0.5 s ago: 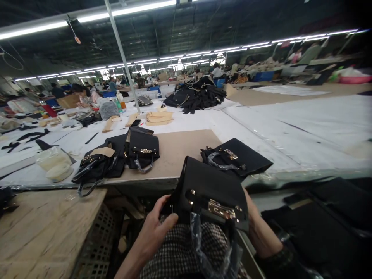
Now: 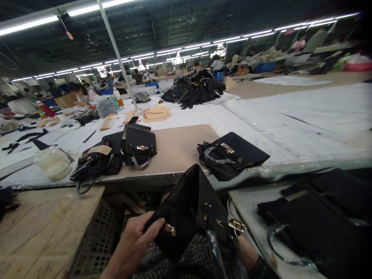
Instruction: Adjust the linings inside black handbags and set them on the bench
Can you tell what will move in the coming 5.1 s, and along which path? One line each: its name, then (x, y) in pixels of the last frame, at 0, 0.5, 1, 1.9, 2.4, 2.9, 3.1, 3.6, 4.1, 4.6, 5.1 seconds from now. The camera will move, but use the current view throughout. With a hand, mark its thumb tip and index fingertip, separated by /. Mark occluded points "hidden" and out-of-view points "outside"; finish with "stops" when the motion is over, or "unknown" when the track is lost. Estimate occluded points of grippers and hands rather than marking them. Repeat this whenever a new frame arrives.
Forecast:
black handbag with gold hardware and plastic-wrapped handles: (195, 217) (182, 231) (161, 223) (163, 221) (165, 223) (166, 219) stops
left hand: (162, 219)/(161, 232) (164, 225)/(160, 241) (139, 219)/(141, 217) (153, 206)/(153, 210) (161, 201)/(159, 208) (163, 195)/(161, 201) (163, 195)/(161, 201) (164, 196)/(164, 199) (171, 193)/(173, 189) (171, 192)/(173, 195) (173, 193)/(173, 192)

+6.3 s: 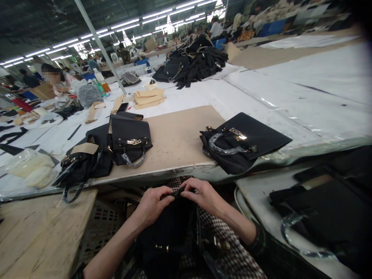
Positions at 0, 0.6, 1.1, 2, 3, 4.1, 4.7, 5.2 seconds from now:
black handbag with gold hardware and plastic-wrapped handles: (167, 235) (168, 232) (169, 231) (173, 227) (166, 239) (162, 257) (161, 236) (161, 230)
left hand: (173, 198)/(177, 198) (175, 195)/(176, 201) (182, 194)/(179, 197) (181, 190)/(176, 197) (174, 189)/(171, 195) (152, 226)/(163, 211) (162, 210)/(165, 210) (164, 206)/(164, 208)
right hand: (183, 193)/(187, 196) (186, 188)/(189, 193) (186, 188)/(189, 192) (191, 187)/(194, 191) (196, 241)/(196, 202) (192, 220)/(184, 210) (185, 210)/(185, 202) (187, 204)/(185, 205)

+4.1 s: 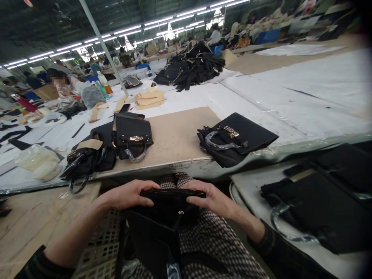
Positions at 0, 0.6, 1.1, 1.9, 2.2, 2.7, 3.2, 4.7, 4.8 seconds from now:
black handbag with gold hardware and plastic-wrapped handles: (163, 229) (162, 214) (162, 210) (162, 210) (163, 212) (164, 215) (165, 216) (165, 225) (164, 224)
left hand: (154, 204)/(164, 194) (163, 193)/(166, 195) (164, 191)/(165, 193) (164, 185)/(163, 192) (164, 188)/(164, 193) (166, 194)/(165, 195) (173, 188)/(169, 192) (163, 194)/(163, 197) (164, 192)/(163, 197)
right hand: (189, 200)/(182, 193) (183, 194)/(183, 188) (185, 189)/(184, 190) (183, 184)/(184, 184) (182, 189)/(181, 183) (179, 189)/(178, 189) (178, 188)/(176, 187) (175, 197)/(175, 201) (170, 198)/(172, 201)

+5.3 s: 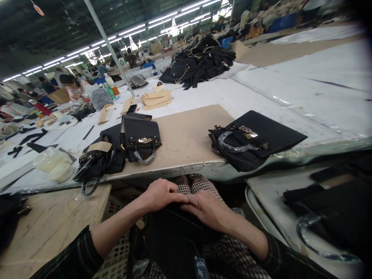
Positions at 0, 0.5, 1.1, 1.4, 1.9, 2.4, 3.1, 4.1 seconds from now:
left hand: (187, 195)/(171, 200) (179, 201)/(178, 201) (168, 202)/(177, 205) (178, 199)/(178, 205) (172, 202)/(178, 204) (171, 199)/(179, 204) (173, 201)/(178, 200) (176, 191)/(174, 194)
right hand: (183, 206)/(186, 208) (184, 205)/(190, 210) (184, 204)/(193, 211) (184, 203)/(191, 210) (184, 203)/(192, 211) (184, 203)/(193, 212) (185, 204)/(191, 211) (181, 195)/(187, 200)

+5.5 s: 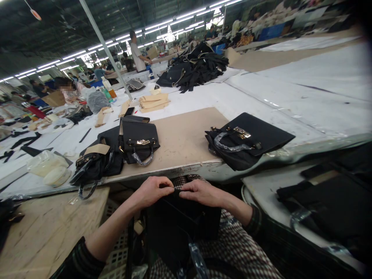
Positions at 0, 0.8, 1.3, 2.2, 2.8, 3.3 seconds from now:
black handbag with gold hardware and plastic-wrapped handles: (180, 226) (184, 228) (192, 227) (192, 227) (192, 227) (193, 220)
left hand: (173, 190)/(174, 191) (178, 190)/(177, 192) (183, 190)/(186, 190) (176, 191)/(180, 194) (179, 196)/(183, 201) (179, 188)/(179, 188)
right hand: (181, 196)/(187, 202) (190, 198)/(189, 201) (197, 205)/(187, 189) (196, 203)/(187, 191) (196, 198)/(187, 188) (198, 193)/(189, 187)

